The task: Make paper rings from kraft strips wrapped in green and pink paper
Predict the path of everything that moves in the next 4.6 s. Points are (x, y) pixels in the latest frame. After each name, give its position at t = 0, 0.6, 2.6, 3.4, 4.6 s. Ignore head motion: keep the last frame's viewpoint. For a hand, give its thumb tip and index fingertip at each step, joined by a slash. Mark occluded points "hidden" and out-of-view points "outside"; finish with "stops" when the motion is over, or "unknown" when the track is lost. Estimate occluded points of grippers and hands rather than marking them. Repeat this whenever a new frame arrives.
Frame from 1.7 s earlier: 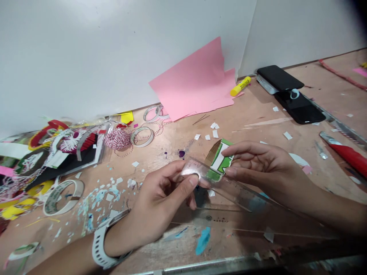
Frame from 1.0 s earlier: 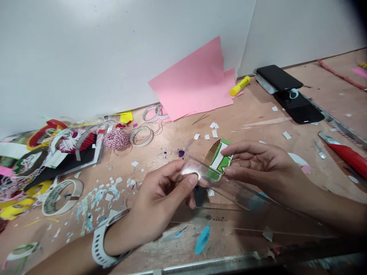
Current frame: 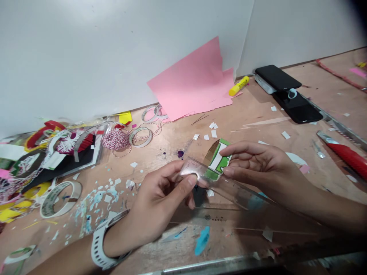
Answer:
clear plastic set square: (228, 194) (228, 193) (189, 171) (186, 172) (190, 180)
green and kraft cardboard ring: (217, 159) (216, 158) (256, 117) stops
pink paper sheet with notched edge: (192, 82) (192, 82) (192, 80) (184, 81) (182, 69)
left hand: (197, 177)/(205, 179) (198, 177)/(204, 179) (176, 116)/(174, 111) (156, 102)/(153, 105) (155, 112)/(159, 121)
right hand: (227, 174)/(221, 155) (226, 173)/(220, 155) (224, 182)/(225, 160) (225, 184)/(217, 160) (233, 206)/(211, 166)

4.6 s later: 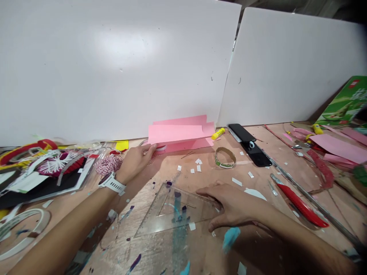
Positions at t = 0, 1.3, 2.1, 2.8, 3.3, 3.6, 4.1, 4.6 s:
clear plastic set square: (177, 209) (176, 213) (177, 211) (166, 209) (164, 247) (168, 260) (170, 269) (172, 263)
pink paper sheet: (178, 141) (194, 135) (194, 123) (179, 136) (143, 128) (195, 150) (170, 185) (171, 214)
pink paper sheet with notched edge: (181, 122) (186, 133) stops
left hand: (156, 147)/(156, 153) (172, 136)/(172, 146) (168, 120)/(170, 123) (142, 124)/(141, 116) (131, 115)/(134, 117) (138, 129)/(150, 134) (143, 145)/(148, 133) (137, 185)/(144, 185)
right hand: (211, 234)/(195, 197) (210, 236)/(195, 196) (210, 237)/(196, 198) (207, 212)/(202, 202) (204, 216)/(205, 221) (211, 227)/(213, 225) (218, 229)/(217, 225) (216, 224)/(219, 224)

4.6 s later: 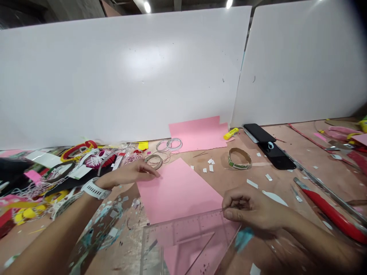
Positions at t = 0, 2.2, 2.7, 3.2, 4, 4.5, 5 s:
clear plastic set square: (183, 244) (177, 201) (178, 196) (177, 194) (175, 190) stops
pink paper sheet: (183, 206) (192, 224) (194, 222) (194, 222) (197, 224) stops
left hand: (155, 178)/(160, 179) (159, 194)/(157, 178) (169, 217)/(163, 188) unknown
right hand: (224, 217)/(228, 219) (217, 191)/(223, 187) (217, 188)/(218, 191) (220, 185)/(213, 188) (222, 182)/(214, 183) (222, 183)/(215, 183) (223, 182)/(213, 181)

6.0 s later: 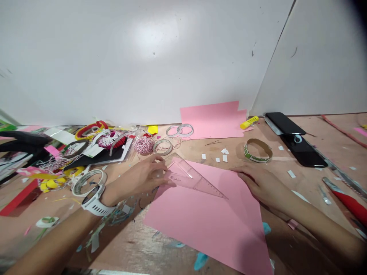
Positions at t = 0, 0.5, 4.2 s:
clear plastic set square: (188, 177) (184, 177) (174, 198)
pink paper sheet: (212, 217) (213, 215) (240, 208)
left hand: (174, 182)/(170, 178) (177, 193)/(167, 188) (159, 182)/(176, 184)
right hand: (240, 175)/(228, 172) (239, 174)/(230, 173) (259, 171)/(258, 171)

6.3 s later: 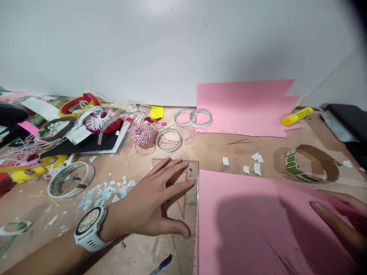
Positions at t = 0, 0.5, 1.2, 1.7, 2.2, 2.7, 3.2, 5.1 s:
clear plastic set square: (183, 210) (183, 209) (182, 218) (186, 222) (183, 208) (183, 209) (182, 210) (178, 218)
left hand: (183, 240)/(196, 183) (184, 237)/(193, 175) (190, 224)/(186, 169) (195, 216)/(198, 168) (193, 209)/(200, 164) (193, 209)/(201, 164) (193, 208)/(201, 163) (188, 213)/(197, 167)

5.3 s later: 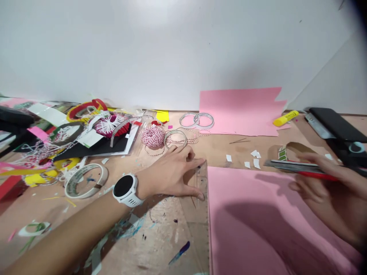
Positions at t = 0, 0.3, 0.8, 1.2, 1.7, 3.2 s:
red utility knife: (307, 170) (258, 156) (254, 165) (251, 167) (252, 168) (253, 171)
right hand: (311, 159)/(294, 156) (235, 155)/(230, 154) (226, 162)/(230, 161) (224, 165)/(225, 164) (225, 165)/(226, 165) (225, 171)/(226, 169)

